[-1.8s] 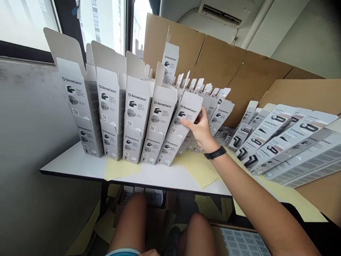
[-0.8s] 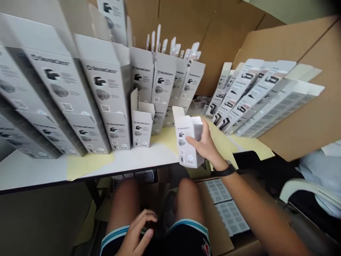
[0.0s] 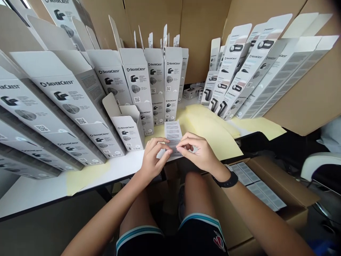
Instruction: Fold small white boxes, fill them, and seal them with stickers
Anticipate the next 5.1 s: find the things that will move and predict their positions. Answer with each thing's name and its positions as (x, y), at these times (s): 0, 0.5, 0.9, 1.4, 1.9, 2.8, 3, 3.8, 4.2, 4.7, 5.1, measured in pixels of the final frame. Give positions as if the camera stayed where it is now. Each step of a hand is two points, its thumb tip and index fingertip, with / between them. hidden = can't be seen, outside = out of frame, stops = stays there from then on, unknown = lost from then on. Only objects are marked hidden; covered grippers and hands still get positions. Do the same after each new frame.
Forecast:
small white SilverCrest box: (174, 139) (175, 137) (173, 138) (172, 138) (173, 138) (173, 138) (173, 139) (174, 139) (173, 139) (173, 140) (200, 209)
round clear sticker: (173, 146) (193, 133) (177, 144) (175, 147) (176, 147) (175, 145) hidden hidden hidden hidden hidden
left hand: (170, 150)/(170, 151) (176, 151)/(177, 139) (177, 151)/(177, 140) (176, 150)/(176, 139) (176, 151)/(177, 139) (175, 154)/(176, 140) (175, 155)/(176, 140) (175, 154)/(175, 140) (175, 155)/(176, 140) (172, 144)/(167, 127) (192, 243)/(172, 178)
right hand: (178, 149)/(177, 151) (195, 133)/(193, 135) (181, 143)/(177, 143) (179, 147)/(177, 148) (179, 148)/(177, 147) (178, 147)/(173, 136) (179, 146)/(176, 134) (177, 150)/(174, 133) (175, 144)/(174, 132) (176, 142)/(175, 131) (201, 225)/(209, 176)

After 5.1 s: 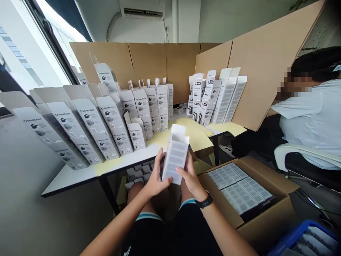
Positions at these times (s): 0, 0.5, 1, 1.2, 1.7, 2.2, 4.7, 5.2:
small white SilverCrest box: (175, 159) outside outside outside outside outside (243, 163) (244, 167)
left hand: (173, 177)/(163, 150) outside/(162, 236) outside outside outside outside unknown
right hand: (177, 168)/(183, 149) outside/(182, 230) outside outside/(198, 229) outside outside (246, 169)/(249, 163) (239, 169)/(244, 167)

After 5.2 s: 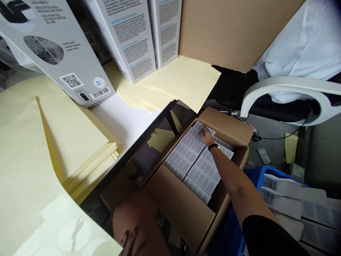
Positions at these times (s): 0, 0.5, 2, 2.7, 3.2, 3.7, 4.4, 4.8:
right hand: (200, 133)/(203, 128) (209, 150)/(214, 143) unknown

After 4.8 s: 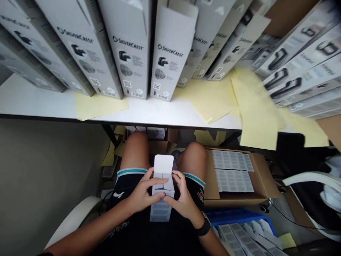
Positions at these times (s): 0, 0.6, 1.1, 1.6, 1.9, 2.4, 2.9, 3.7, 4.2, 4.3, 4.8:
small white SilverCrest box: (162, 197) (163, 198) (164, 199) (163, 200) (163, 203) (162, 189) (205, 138) (202, 101) stops
yellow sticker sheet: (256, 114) (256, 114) (256, 114) (256, 114) (256, 114) (256, 114) (256, 114) (266, 112) (229, 181) (231, 184) (216, 233)
left hand: (164, 193)/(169, 179) (163, 193)/(168, 178) (161, 187)/(165, 176) (161, 186)/(167, 182) (163, 193)/(170, 186) (162, 187)/(163, 173) (164, 163)/(164, 154) (166, 167)/(168, 163) (237, 163)/(232, 153) (241, 173)/(234, 162) (212, 227)/(209, 204)
right hand: (166, 196)/(174, 170) (167, 176)/(159, 172) (167, 189)/(164, 174) (169, 187)/(161, 177) (173, 191)/(164, 180) (171, 196)/(169, 172) (239, 140)/(229, 115) (260, 148)/(252, 128) (218, 215)/(217, 200) (206, 229)/(216, 213) (242, 240)/(225, 228)

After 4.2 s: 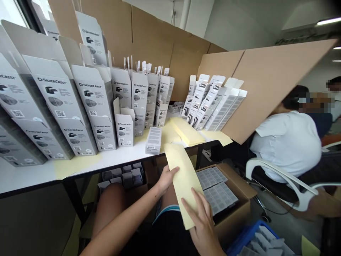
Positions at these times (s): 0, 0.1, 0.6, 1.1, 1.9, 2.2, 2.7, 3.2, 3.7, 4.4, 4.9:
yellow sticker sheet: (184, 183) (186, 185) (176, 219) outside outside outside outside outside outside outside outside
left hand: (179, 167)/(181, 165) (182, 172)/(183, 170) (171, 213)/(173, 205) outside/(127, 239) unknown
right hand: (192, 221)/(180, 201) (188, 243)/(183, 212) (190, 212)/(188, 219) outside unknown

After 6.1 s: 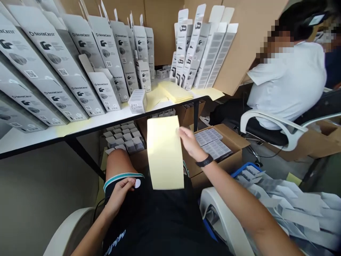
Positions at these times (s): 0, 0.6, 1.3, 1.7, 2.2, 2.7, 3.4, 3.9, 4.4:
yellow sticker sheet: (165, 153) (164, 88) (160, 92) stops
round clear sticker: (137, 183) (133, 179) (136, 132) (149, 107) (137, 98) (137, 100) (138, 101) (138, 100) hidden
left hand: (136, 179)/(136, 183) (129, 173)/(132, 182) (131, 131)/(133, 134) (136, 106)/(138, 97) (139, 105)/(141, 97) (139, 105)/(140, 98) (139, 106)/(140, 98) (140, 109)/(140, 98) (140, 108)/(136, 93)
right hand: (176, 128)/(176, 133) (163, 76)/(165, 76) (138, 128)/(139, 133) (152, 103)/(151, 105) (139, 97)/(137, 96) (140, 99)/(136, 97) (140, 100)/(138, 99) (138, 103)/(137, 98) (141, 105)/(145, 93)

